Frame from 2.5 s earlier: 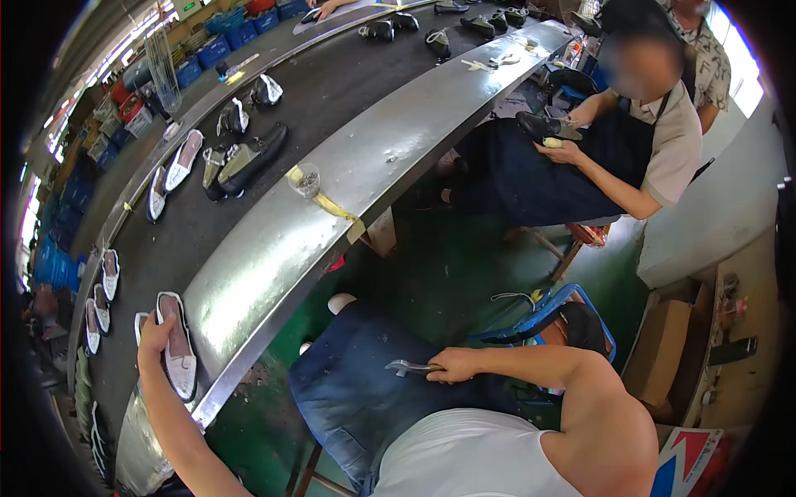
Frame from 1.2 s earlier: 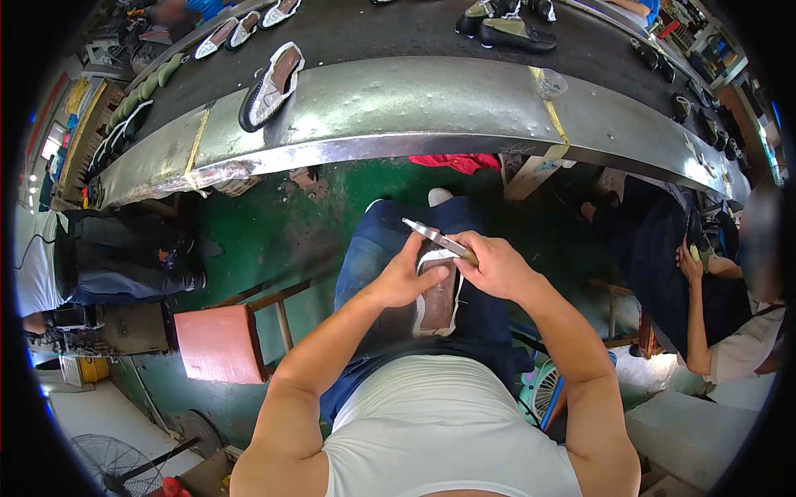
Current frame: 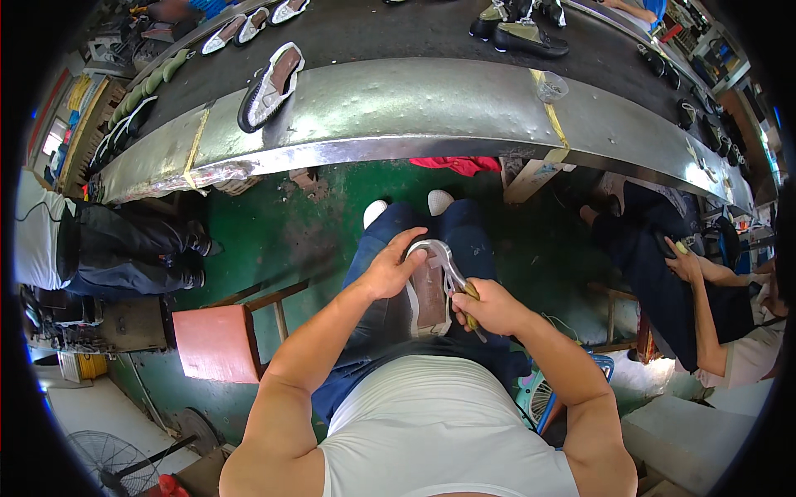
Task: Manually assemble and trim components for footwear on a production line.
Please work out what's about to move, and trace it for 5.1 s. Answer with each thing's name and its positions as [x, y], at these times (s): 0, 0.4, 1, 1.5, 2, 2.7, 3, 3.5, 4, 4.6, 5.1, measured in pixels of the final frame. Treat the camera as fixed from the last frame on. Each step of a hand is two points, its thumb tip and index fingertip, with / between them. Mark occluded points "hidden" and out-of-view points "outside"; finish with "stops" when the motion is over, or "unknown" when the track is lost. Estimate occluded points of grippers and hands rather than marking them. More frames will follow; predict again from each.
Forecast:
metal lasting pliers: [456, 281] [443, 274] [483, 299] [429, 279] [438, 247] [484, 243] [481, 275] [480, 278] [461, 317] [458, 321] [447, 315]
black shoe with white lining on a last: [429, 290] [421, 289] [407, 276] [399, 291] [404, 268] [447, 268] [441, 284] [444, 284] [459, 285] [452, 288] [436, 280]
left hand: [421, 253]/[422, 228] [411, 253]/[416, 230] [414, 307]/[385, 234] [406, 323]/[388, 251] [389, 214]/[389, 217] [444, 259]/[426, 251] [435, 255]/[425, 274] [421, 307]/[437, 275] [442, 329]/[424, 280] [442, 333]/[419, 287] [406, 281]/[417, 280]
right hand: [453, 299]/[450, 305] [447, 290]/[450, 280] [469, 333]/[468, 310] [409, 331]/[417, 268] [416, 298]/[428, 236] [454, 266]/[471, 251] [459, 297]/[471, 287] [466, 298]/[476, 287] [484, 320]/[482, 307] [479, 338]/[481, 331] [455, 332]/[458, 323]

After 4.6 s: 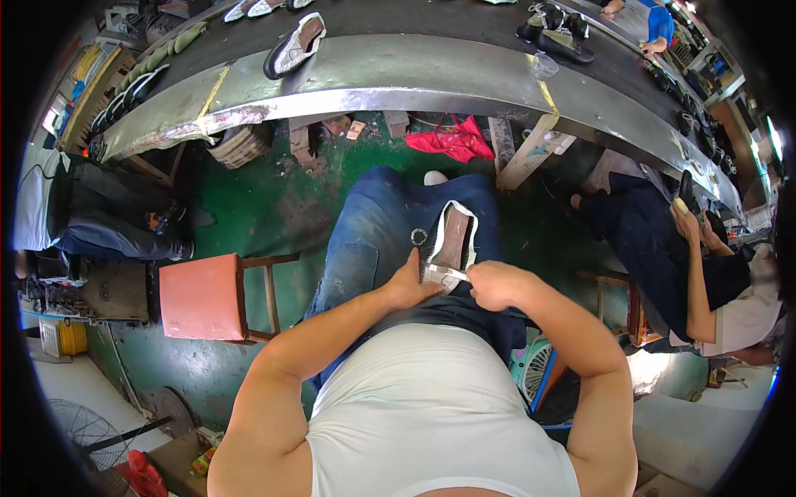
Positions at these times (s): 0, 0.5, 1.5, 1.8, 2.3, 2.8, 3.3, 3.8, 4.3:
metal lasting pliers: [455, 273] [444, 269] [465, 195] [459, 226] [457, 258] [501, 259] [477, 262] [464, 241] [463, 239]
black shoe with white lining on a last: [449, 246] [433, 239] [442, 237] [441, 238] [443, 240] [442, 197] [443, 238] stops
left hand: [438, 290]/[415, 246] [404, 237]/[413, 241] [437, 251]/[438, 226] [435, 264]/[442, 242] [432, 276]/[413, 232] [446, 209]/[473, 135] [424, 238]/[425, 230] [424, 225]/[431, 221] [435, 226]/[431, 212]
right hand: [477, 290]/[478, 285] [452, 286]/[455, 278] [467, 227]/[477, 235] [464, 237]/[473, 250] [459, 267]/[470, 278] [495, 267]/[489, 272] [486, 284]/[485, 276] [475, 260]/[484, 261] [468, 257]/[475, 254]

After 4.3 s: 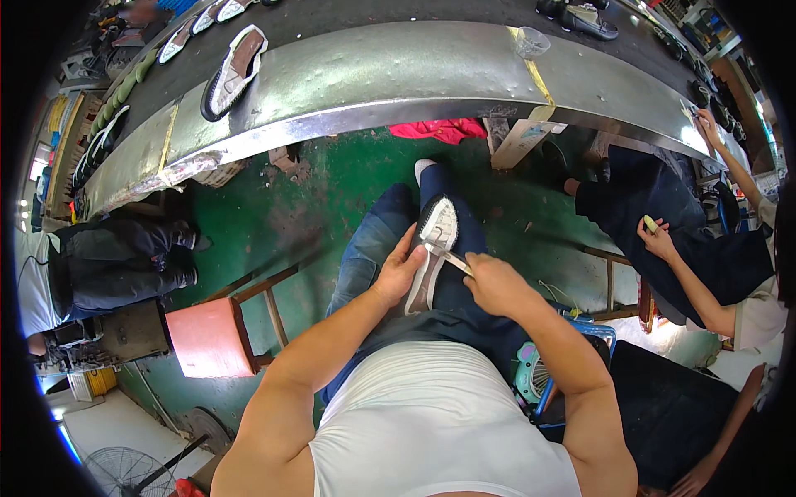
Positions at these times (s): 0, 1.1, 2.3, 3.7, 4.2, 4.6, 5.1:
metal lasting pliers: [454, 260] [451, 268] [464, 235] [481, 274] [471, 229] [479, 282] [468, 295]
black shoe with white lining on a last: [430, 255] [430, 253] [434, 258] [428, 258] [435, 252] [398, 145] [381, 104]
left hand: [423, 246]/[419, 225] [422, 252]/[419, 221] [434, 257]/[442, 232] [435, 233]/[430, 228] [445, 238]/[429, 221] [341, 120]/[390, 114] [344, 95]/[402, 94]
right hand: [460, 280]/[468, 274] [444, 276]/[446, 290] [461, 240]/[471, 260] [481, 282]/[482, 296] [475, 232]/[478, 252] [481, 297]/[491, 297] [477, 273]/[485, 251]

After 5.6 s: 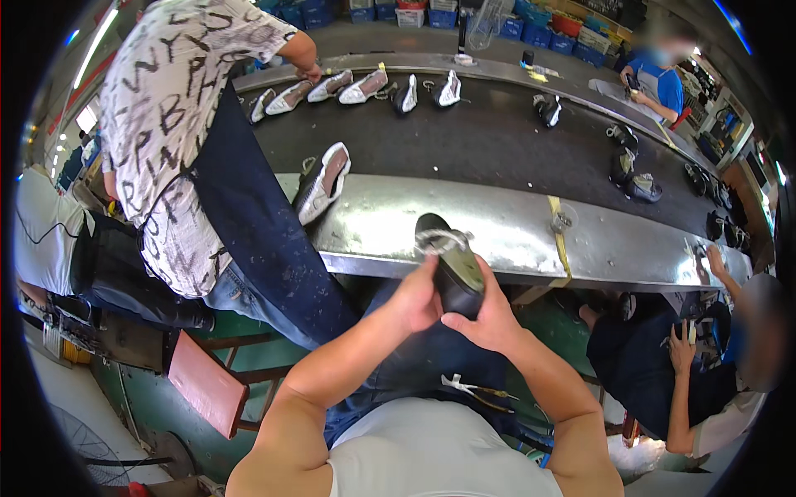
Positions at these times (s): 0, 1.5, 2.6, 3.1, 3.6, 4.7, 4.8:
metal lasting pliers: [473, 390] [453, 415] [458, 422] [458, 422] [491, 406] [445, 376] [444, 377]
black shoe with white lining on a last: [451, 267] [501, 164] [488, 139] [523, 180] stops
black shoe with white lining on a last: [321, 184] [410, 293] [419, 378] [413, 369] [421, 386] [416, 380] [417, 380]
left hand: [431, 251]/[461, 256] [391, 322]/[381, 280] [449, 367]/[446, 340] [435, 344]/[436, 324] [426, 362]/[424, 330] [416, 349]/[420, 330] [417, 349]/[421, 330]
right hand: [448, 320]/[475, 256] [461, 431]/[469, 414] [478, 163]/[497, 173] [479, 348]/[489, 328] [487, 433]/[482, 422] [439, 391]/[434, 390] [439, 392]/[432, 393]

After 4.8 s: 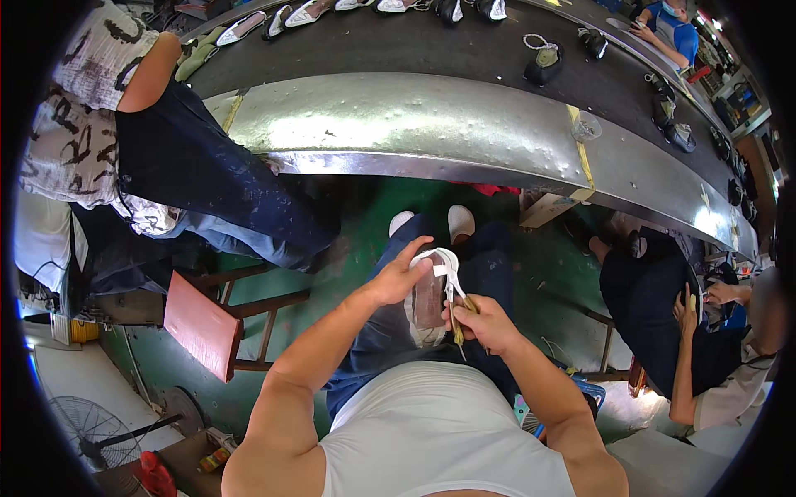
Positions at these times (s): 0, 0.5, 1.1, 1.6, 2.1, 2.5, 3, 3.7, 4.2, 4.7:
metal lasting pliers: [455, 299] [455, 285] [462, 302] [455, 273] [453, 249] [475, 231] [485, 289] [491, 326] [467, 319] [464, 320]
black shoe with white lining on a last: [429, 298] [425, 296] [431, 301] [422, 302] [416, 280] [431, 268] [456, 295] [460, 301] stops
left hand: [429, 262]/[432, 241] [424, 257]/[429, 238] [432, 272]/[424, 236] [423, 331]/[418, 270] [423, 316]/[398, 240] [420, 298]/[412, 245] [440, 283]/[438, 297] [447, 331]/[442, 298] [450, 340]/[444, 299] [451, 339]/[443, 297]
right hand: [455, 312]/[447, 313] [449, 295]/[453, 294] [477, 327]/[474, 308] [440, 294]/[439, 265] [426, 264]/[424, 244] [441, 285]/[454, 234] [465, 311]/[471, 301] [501, 341]/[501, 325] [490, 326]/[492, 319] [488, 340]/[490, 328]

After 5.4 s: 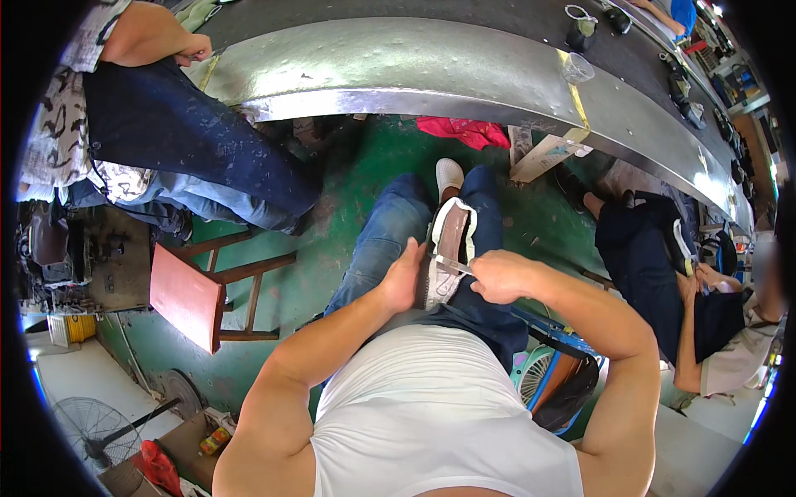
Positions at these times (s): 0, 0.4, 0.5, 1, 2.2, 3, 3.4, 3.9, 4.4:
metal lasting pliers: [456, 266] [468, 269] [470, 255] [475, 210] [452, 279] [508, 277] [502, 281] [484, 271] [476, 260]
black shoe with white lining on a last: [446, 252] [447, 239] [451, 240] [450, 245] [447, 252] [450, 215] [434, 241] [451, 252] [452, 251]
left hand: [421, 241]/[439, 244] [422, 231]/[427, 243] [429, 233]/[429, 234] [444, 245]/[445, 221] [431, 279]/[416, 242] [457, 179]/[442, 157] [460, 175]/[449, 181] [443, 236]/[433, 234] [443, 234]/[432, 241]
right hand: [483, 290]/[488, 283] [473, 290]/[481, 284] [479, 280]/[487, 274] [476, 228]/[482, 235] [459, 284]/[467, 289] [501, 299]/[499, 290] [499, 298]/[495, 291] [489, 296]/[490, 287] [481, 284]/[481, 278]

